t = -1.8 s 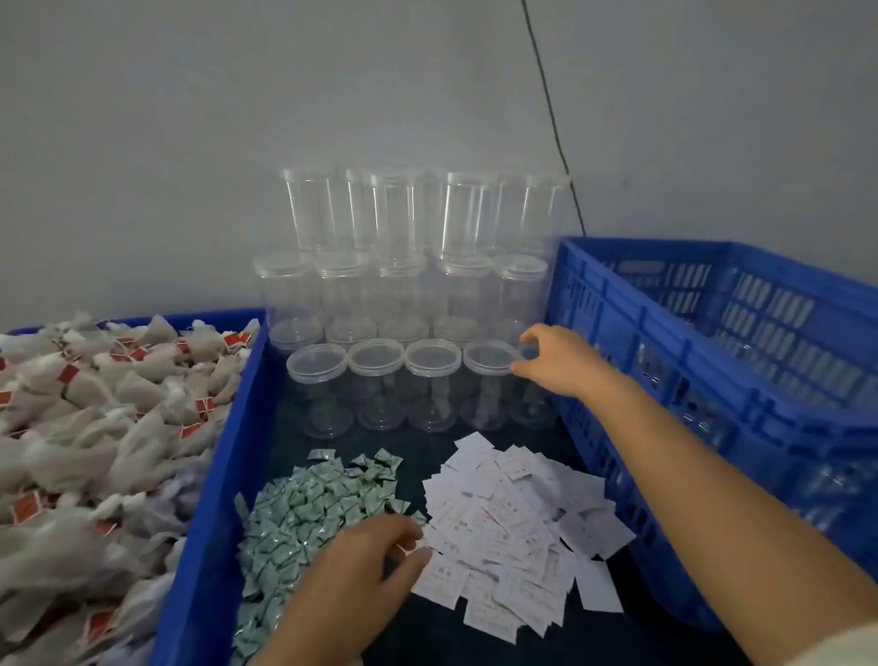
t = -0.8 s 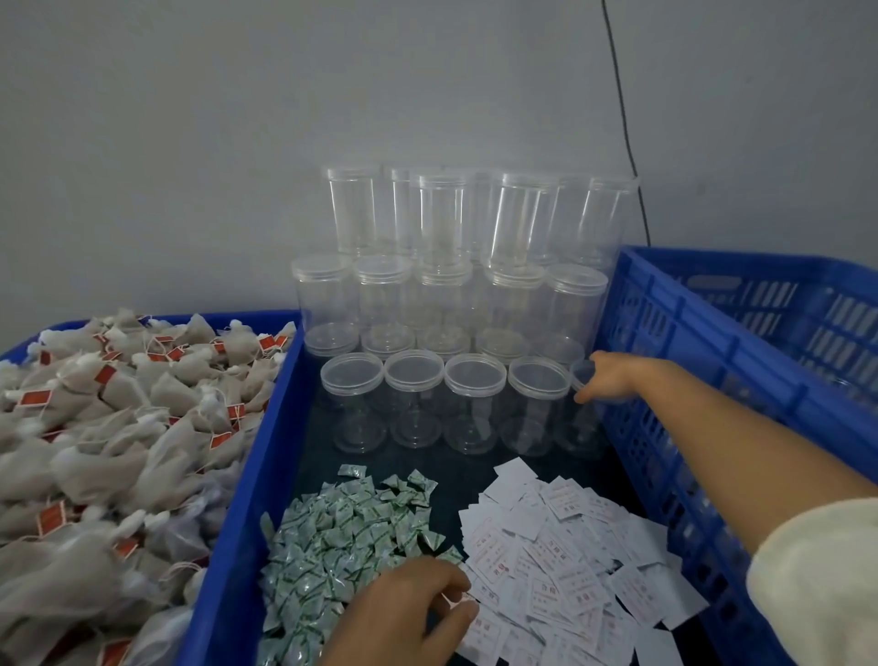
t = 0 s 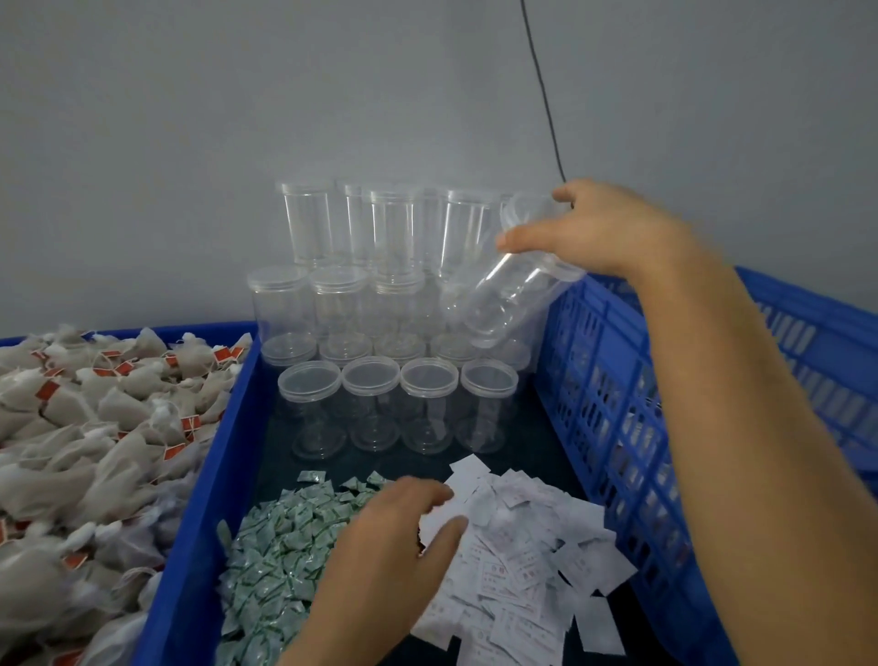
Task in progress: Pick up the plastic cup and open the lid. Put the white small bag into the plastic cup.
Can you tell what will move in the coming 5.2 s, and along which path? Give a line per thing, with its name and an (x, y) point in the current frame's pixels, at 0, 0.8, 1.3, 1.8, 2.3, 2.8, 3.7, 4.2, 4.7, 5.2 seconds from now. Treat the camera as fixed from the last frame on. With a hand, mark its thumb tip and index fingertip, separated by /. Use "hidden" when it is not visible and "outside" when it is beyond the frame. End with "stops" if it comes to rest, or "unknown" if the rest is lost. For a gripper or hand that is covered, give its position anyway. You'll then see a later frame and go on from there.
clear plastic cup: (510, 288) (399, 523) (393, 541) (398, 563) (396, 562) (391, 587) (390, 587) (319, 526) (316, 519) (240, 490)
clear round lid: (540, 239) (447, 501) (437, 540) (441, 560) (439, 558) (437, 561) (470, 436) (422, 466) (417, 475) (417, 479)
left hand: (470, 509)/(461, 471) (423, 586)/(387, 478) (410, 625)/(390, 503) (406, 622)/(387, 516) (400, 609)/(392, 511) (421, 650)/(394, 507) (391, 592)/(398, 504) (381, 563)/(287, 474) (380, 561)/(279, 473) (304, 550)/(210, 441)
right hand: (487, 235)/(543, 196) (403, 465)/(425, 490) (424, 567)/(418, 426) (439, 622)/(381, 505) (406, 528)/(414, 513) (458, 604)/(396, 527) (453, 496)/(449, 397) (389, 477)/(440, 433) (398, 495)/(438, 452) (209, 564)/(245, 423)

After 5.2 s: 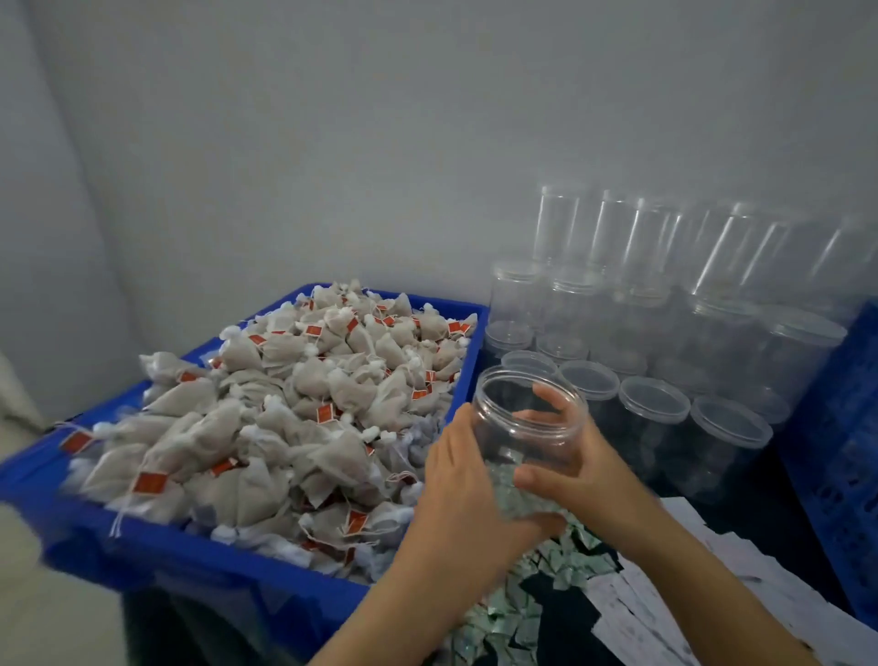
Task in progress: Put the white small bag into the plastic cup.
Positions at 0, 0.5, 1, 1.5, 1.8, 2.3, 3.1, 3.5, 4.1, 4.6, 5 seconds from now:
clear plastic cup: (528, 442) (491, 514) (495, 544) stops
white tea bag with red tag: hidden hidden (400, 395) (423, 383) (469, 419) (506, 521) (494, 571) stops
white tea bag with red tag: hidden hidden hidden hidden hidden hidden hidden hidden hidden (411, 426) (472, 424)
left hand: (566, 515)/(495, 395) (414, 418)/(412, 380) (396, 410)/(393, 411) (417, 355)/(414, 362) (469, 376)/(467, 384) (512, 478)/(515, 481) (426, 434)/(431, 402) (397, 442)/(400, 431) (392, 442)/(393, 447) (410, 406)/(404, 413) (472, 399)/(470, 407)
right hand: (510, 492)/(523, 389) (461, 557)/(496, 459) (456, 591)/(513, 490) (458, 591)/(518, 491) (455, 586)/(514, 494) (460, 576)/(518, 487) (455, 591)/(521, 493) stops

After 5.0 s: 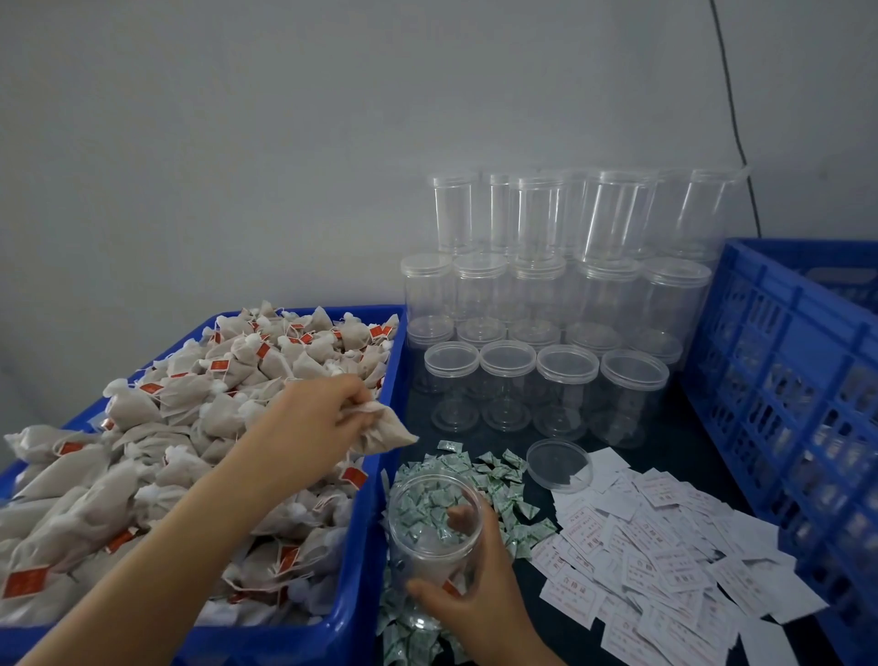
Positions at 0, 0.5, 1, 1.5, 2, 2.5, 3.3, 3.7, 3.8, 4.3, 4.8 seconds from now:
white tea bag with red tag: (381, 430) (444, 530) (443, 543) (436, 569) (437, 567) (437, 568) (435, 568) hidden hidden hidden hidden
white tea bag with red tag: hidden hidden hidden hidden hidden hidden (400, 414) (445, 507) (446, 523) (453, 533) (447, 562)
left hand: (378, 404)/(375, 414) (438, 495)/(450, 497) (455, 512)/(463, 511) (439, 456)/(437, 443) (335, 437)/(336, 415) (315, 418)/(321, 415) (386, 399)/(394, 398) (446, 469)/(446, 476) (451, 481)/(446, 490) (445, 489)/(451, 498) (459, 518)/(457, 529)
right hand: (402, 596)/(455, 484) (405, 587)/(443, 497) (400, 589)/(440, 498) (397, 580)/(448, 483) (394, 592)/(451, 486) (394, 591)/(454, 484) (397, 587)/(454, 484) (401, 571)/(448, 484) stops

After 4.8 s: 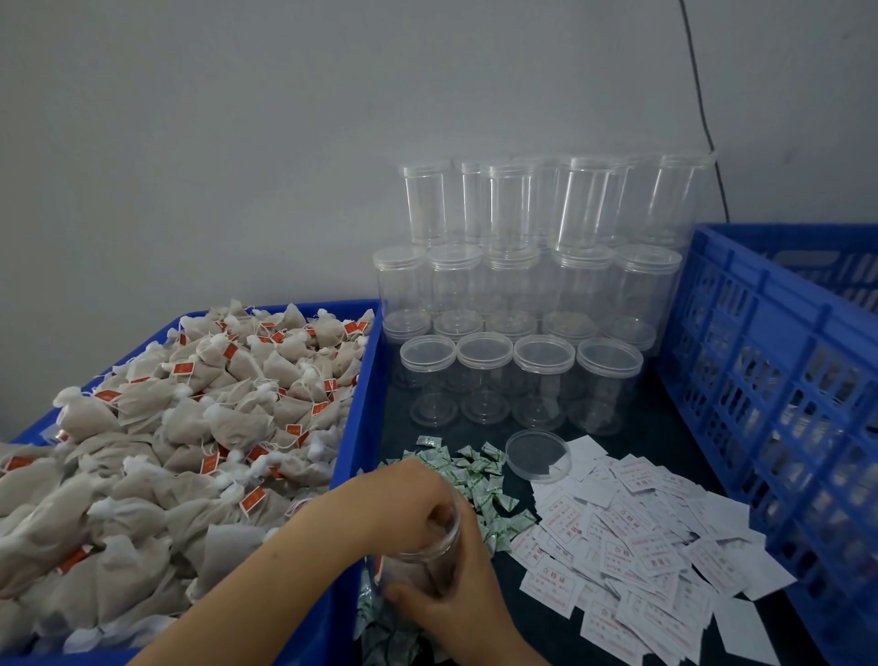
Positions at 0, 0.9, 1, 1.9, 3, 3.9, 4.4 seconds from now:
white tea bag with red tag: hidden hidden hidden hidden (394, 432) (435, 538) (433, 555)
left hand: (436, 515)/(434, 527) (445, 516)/(451, 525) (426, 458)/(433, 464) (245, 430)/(243, 415) (416, 430)/(409, 415) (430, 501)/(426, 516) (422, 524)/(427, 532)
right hand: (379, 578)/(429, 479) (377, 580)/(428, 479) (380, 584)/(425, 482) (379, 602)/(425, 491) (378, 583)/(422, 484) (388, 577)/(430, 478) (385, 579)/(429, 478)

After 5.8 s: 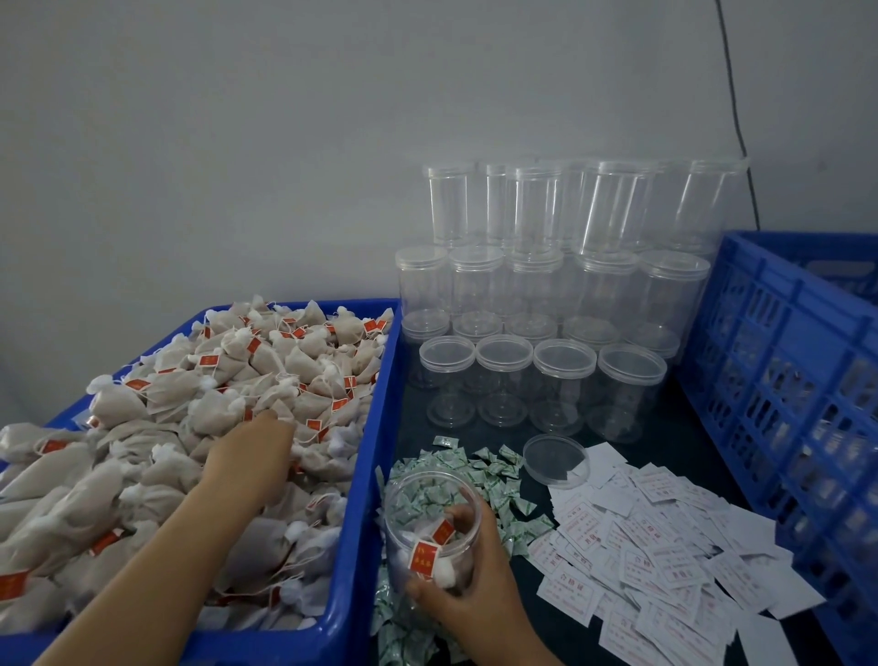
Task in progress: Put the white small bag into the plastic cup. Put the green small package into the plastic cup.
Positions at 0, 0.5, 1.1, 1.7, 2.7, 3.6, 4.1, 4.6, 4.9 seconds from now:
clear plastic cup: (432, 541) (432, 540) (432, 541) (432, 545) (436, 540) (438, 538) (548, 570) (526, 577) (525, 573)
white tea bag with red tag: hidden hidden (287, 411) (432, 484) (446, 549) (452, 549) (550, 563) (527, 576) (527, 570)
left hand: (282, 456)/(287, 441) (259, 458)/(267, 458) (308, 390)/(307, 414) (430, 443)/(426, 455) (420, 594)/(479, 538) (467, 603)/(437, 590) (531, 417)/(518, 435) (458, 488)/(463, 500) (465, 495)/(461, 503)
right hand: (399, 590)/(449, 486) (396, 590)/(451, 485) (395, 592)/(451, 487) (404, 578)/(450, 485) (399, 584)/(450, 482) (421, 579)/(442, 501) (515, 637)/(545, 510) (493, 636)/(536, 518) (491, 625)/(537, 517)

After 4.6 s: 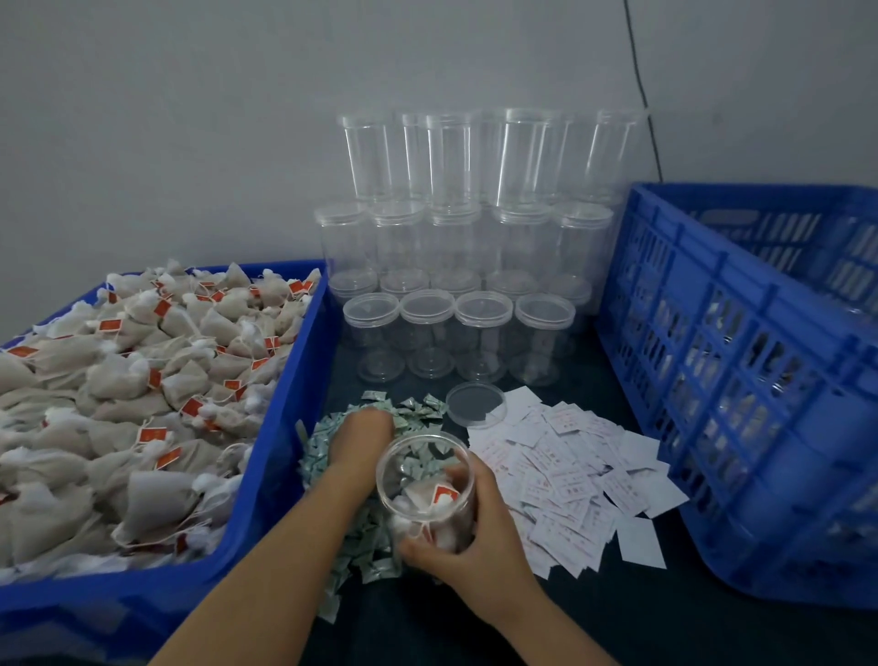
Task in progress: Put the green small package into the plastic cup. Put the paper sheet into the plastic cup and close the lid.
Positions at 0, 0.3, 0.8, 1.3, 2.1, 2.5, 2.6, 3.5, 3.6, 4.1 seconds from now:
clear plastic cup: (427, 501) (427, 498) (428, 496) (431, 496) (550, 466) (651, 471) (657, 473) (641, 473) (633, 470) (616, 474)
white tea bag with red tag: (428, 500) (428, 495) (429, 493) (430, 501) (552, 472) (650, 475) (655, 476) (640, 477) (633, 475) hidden
small green packet: hidden hidden (393, 377) (422, 474) (541, 459) (639, 461) (642, 460) (631, 462) (623, 460) hidden
white paper slip with red print: hidden hidden hidden hidden hidden hidden (516, 446) (520, 393) (547, 382) (615, 452)
left hand: (380, 434)/(386, 445) (388, 441)/(384, 448) (375, 363)/(383, 367) (415, 452)/(422, 455) (481, 417)/(485, 403) (543, 467)/(522, 440) (529, 456)/(518, 439) (508, 384)/(513, 377) (530, 376)/(532, 369) (605, 417)/(609, 414)
right hand: (394, 553)/(438, 449) (393, 545)/(440, 448) (394, 546)/(441, 448) (396, 542)/(436, 447) (508, 512)/(570, 421) (617, 504)/(677, 430) (620, 503)/(683, 432) (612, 501)/(672, 430) (601, 500)/(658, 428) (570, 498)/(627, 432)

